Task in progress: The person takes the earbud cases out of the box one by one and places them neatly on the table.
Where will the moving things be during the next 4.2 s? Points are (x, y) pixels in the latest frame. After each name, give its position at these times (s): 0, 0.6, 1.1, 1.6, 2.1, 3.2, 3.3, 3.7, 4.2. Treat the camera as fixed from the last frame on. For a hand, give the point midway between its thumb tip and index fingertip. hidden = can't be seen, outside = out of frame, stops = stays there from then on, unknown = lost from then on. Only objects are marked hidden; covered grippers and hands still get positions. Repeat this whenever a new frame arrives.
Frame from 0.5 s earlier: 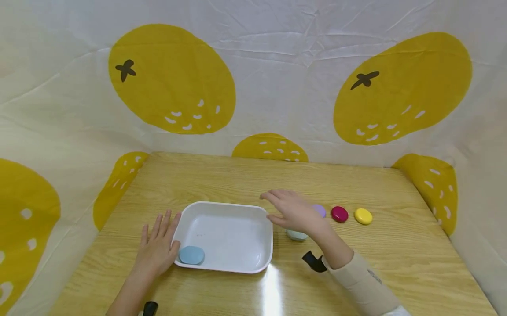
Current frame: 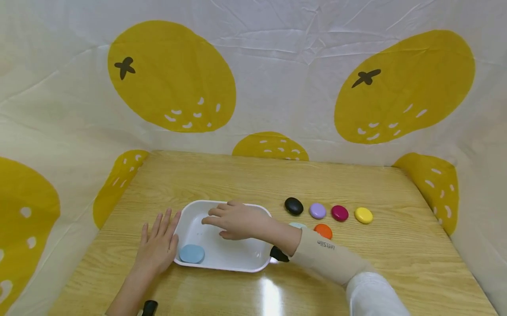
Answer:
light blue earbud case: (192, 254) (192, 254) (192, 254) (198, 252) (213, 233) (334, 219) (339, 222) (344, 233) (345, 235)
right hand: (210, 231) (194, 253) (188, 260) (195, 259) (211, 241) (330, 222) (337, 225) (343, 237) (344, 239)

